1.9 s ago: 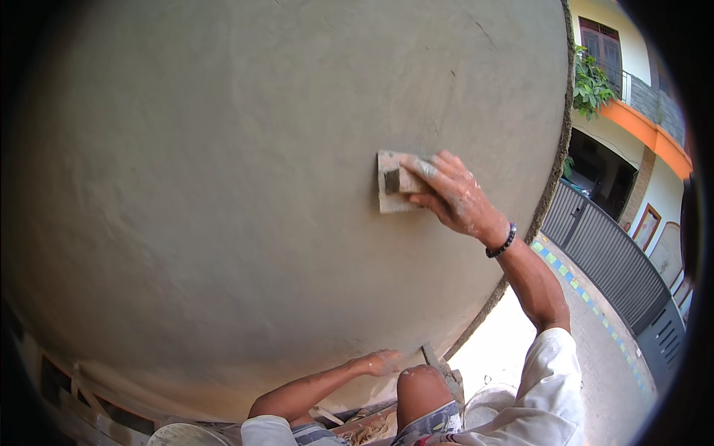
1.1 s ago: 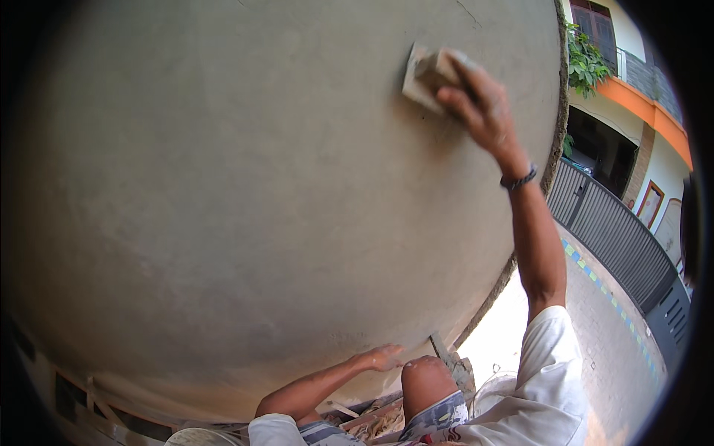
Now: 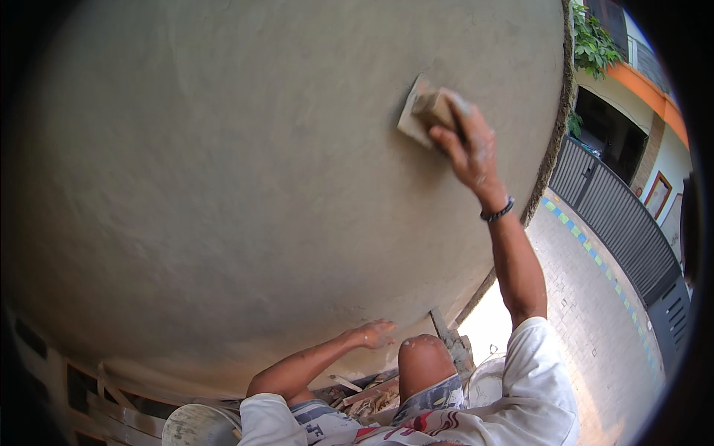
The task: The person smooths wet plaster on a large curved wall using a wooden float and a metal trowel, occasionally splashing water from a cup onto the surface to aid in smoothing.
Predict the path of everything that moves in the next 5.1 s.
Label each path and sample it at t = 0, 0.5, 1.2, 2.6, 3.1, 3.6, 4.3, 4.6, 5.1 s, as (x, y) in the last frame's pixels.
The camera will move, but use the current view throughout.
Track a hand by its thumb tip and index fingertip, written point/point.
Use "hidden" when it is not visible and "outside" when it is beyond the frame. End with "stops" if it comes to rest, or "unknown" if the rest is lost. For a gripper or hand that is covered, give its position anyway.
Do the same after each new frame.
wooden plastering float: (431, 114) (472, 20) outside outside (456, 82) (225, 17) (279, 152) outside outside
left hand: (393, 342)/(393, 326) (393, 342)/(393, 325) (388, 336)/(388, 321) (385, 342)/(385, 326) (389, 336)/(393, 315) (422, 319)/(433, 293) (423, 316)/(432, 289) (430, 326)/(444, 296) (423, 324)/(439, 295)
right hand: (433, 130)/(443, 93) (471, 28)/(480, 3) outside outside (480, 51)/(450, 41) (239, 25)/outside (303, 163)/(271, 136) outside unknown

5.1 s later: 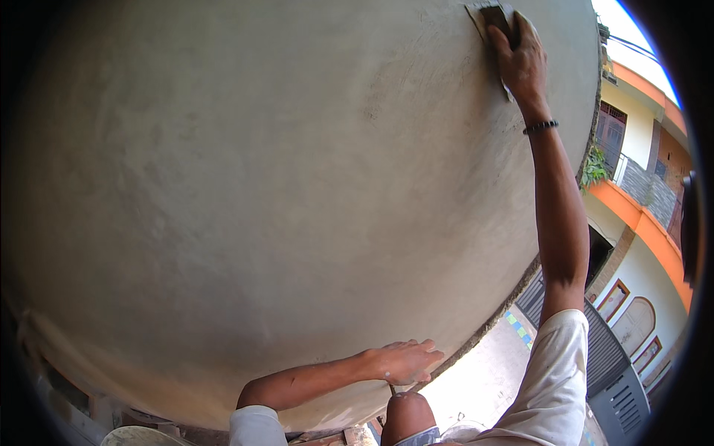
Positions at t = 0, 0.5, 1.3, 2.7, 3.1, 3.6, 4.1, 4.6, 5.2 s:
wooden plastering float: (496, 40) (511, 97) (504, 52) (439, 120) (450, 66) (451, 18) (464, 10) (464, 23) (486, 171)
left hand: (425, 379)/(438, 356) (438, 367)/(449, 338) (442, 364)/(454, 336) (395, 369)/(406, 344) (365, 378)/(376, 353) (399, 371)/(408, 350) (390, 373)/(401, 352) (391, 379)/(403, 358) (334, 397)/(346, 374)
right hand: (490, 25)/(512, 12) (505, 84)/(527, 77) (492, 35)/(514, 28) (429, 125)/(453, 97) (443, 50)/(470, 37) outside outside (450, 9)/outside (479, 175)/(496, 154)

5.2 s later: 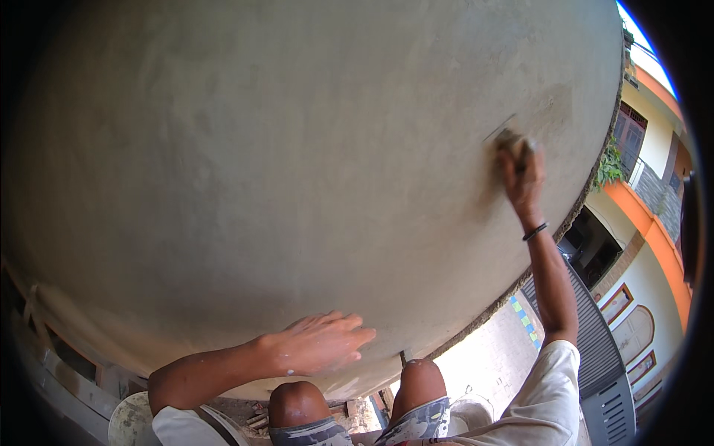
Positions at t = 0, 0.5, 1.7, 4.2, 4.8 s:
wooden plastering float: (509, 148) (531, 179) (568, 134) (515, 208) (506, 159)
left hand: (355, 356)/(367, 333) (386, 345)/(400, 323) (403, 272)/(433, 229) (237, 436)/(234, 432) (207, 383)/(206, 382)
right hand: (502, 151)/(519, 134) (531, 167)/(548, 167) (568, 119)/(579, 124) (501, 197)/(521, 168) (501, 163)/(518, 150)

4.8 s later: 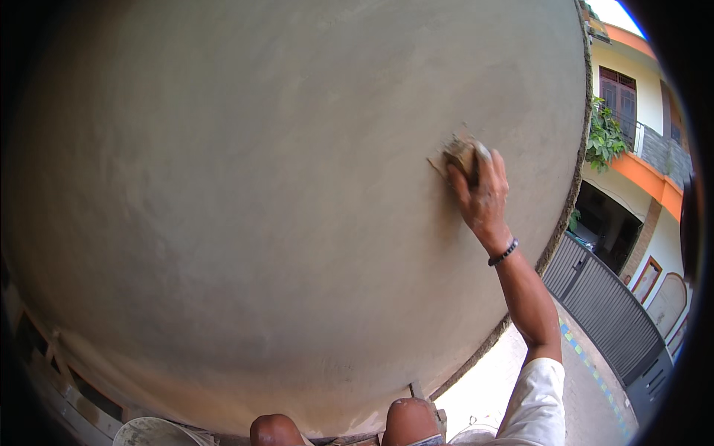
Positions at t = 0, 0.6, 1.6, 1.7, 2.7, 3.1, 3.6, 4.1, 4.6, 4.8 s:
wooden plastering float: (460, 159) (468, 106) (529, 235) (523, 277) (540, 288) (508, 116) (499, 118) (521, 46) (532, 45) (474, 106)
white plastic cup with blue stripes: hidden outside (368, 324) (453, 331) (510, 264) (407, 359) (411, 352) (418, 354) stops
left hand: (197, 431)/(196, 430) outside (356, 337)/(348, 317) (448, 338)/(442, 319) (520, 256)/(501, 243) (406, 363)/(397, 355) (408, 356)/(403, 347) (414, 360)/(409, 351) (420, 361)/(417, 351) (415, 359)/(410, 348)
right hand: (455, 166)/(472, 142) (468, 111)/(489, 89) (529, 224)/(544, 216) (521, 270)/(535, 261) (542, 279)/(549, 274) (503, 120)/(520, 103) (496, 120)/(514, 96) (513, 26)/(537, 19) (520, 21)/(540, 20) (466, 100)/(486, 76)

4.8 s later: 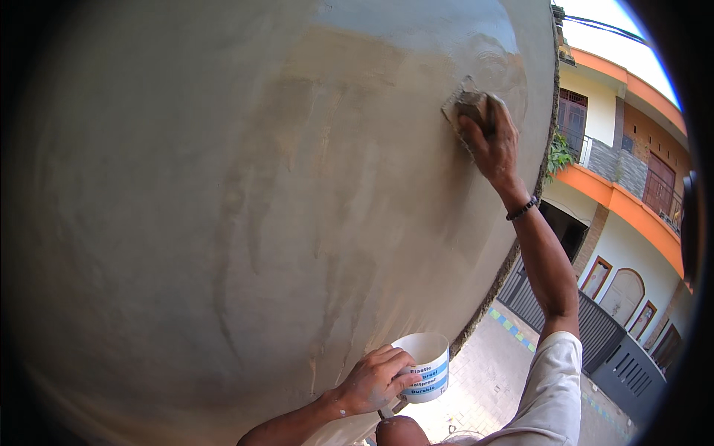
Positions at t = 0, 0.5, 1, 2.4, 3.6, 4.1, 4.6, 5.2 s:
wooden plastering float: (470, 114) (499, 49) (515, 77) (515, 173) (475, 175) (479, 242) (495, 172) (351, 116)
white plastic cup with blue stripes: (421, 367) (425, 368) (425, 364) (429, 362) (411, 365) (407, 369) (399, 375) (413, 362)
left hand: (418, 376)/(409, 366) (424, 379)/(414, 370) (426, 375)/(415, 366) (425, 375)/(417, 364) (403, 383)/(395, 374) (400, 383)/(392, 374) (396, 389)/(388, 380) (411, 376)/(404, 368)
right hand: (465, 107)/(484, 86) (488, 31)/(510, 26) (508, 57)/(524, 57) (515, 156)/(530, 158) (470, 172)/(491, 159) (469, 244)/(488, 230) (490, 168)/(507, 159) (357, 144)/(371, 106)

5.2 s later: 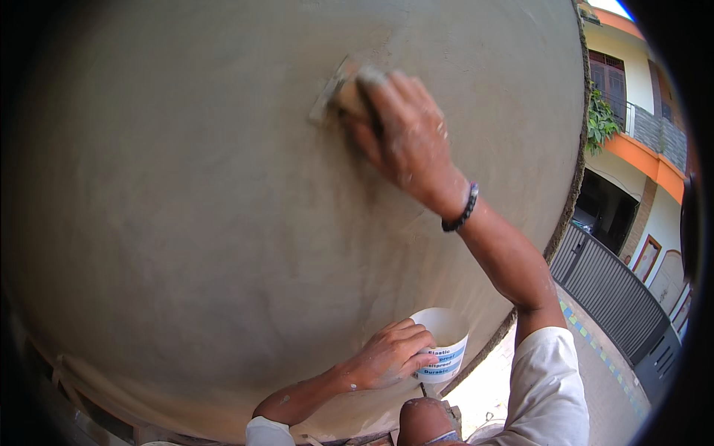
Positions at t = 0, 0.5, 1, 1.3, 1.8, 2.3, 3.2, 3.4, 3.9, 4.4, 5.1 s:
wooden plastering float: (350, 98) (482, 57) (433, 41) (432, 2) (542, 54) (538, 65) (556, 68) (529, 125) (446, 178) (486, 171) (458, 112)
white plastic cup with blue stripes: (437, 345) (454, 337) (446, 341) (440, 330) (441, 333) (443, 321) (442, 333) (431, 340) (439, 321) (414, 341) (406, 343)
left hand: (434, 360)/(428, 351) (454, 353)/(447, 342) (450, 359)/(444, 342) (448, 351)/(439, 336) (448, 353)/(439, 339) (446, 346)/(438, 333) (442, 355)/(432, 346) (432, 362)/(422, 351) (437, 347)/(425, 335) (417, 363)/(407, 354) (405, 367)/(398, 357)
right hand: (362, 125)/(368, 85) (473, 41)/(498, 25) (418, 30)/outside outside (530, 33)/(554, 34) (530, 52)/(549, 50) (559, 47)/(569, 47) (524, 121)/(543, 113) (457, 194)/(471, 164) (472, 177)/(488, 153) (456, 125)/(469, 101)

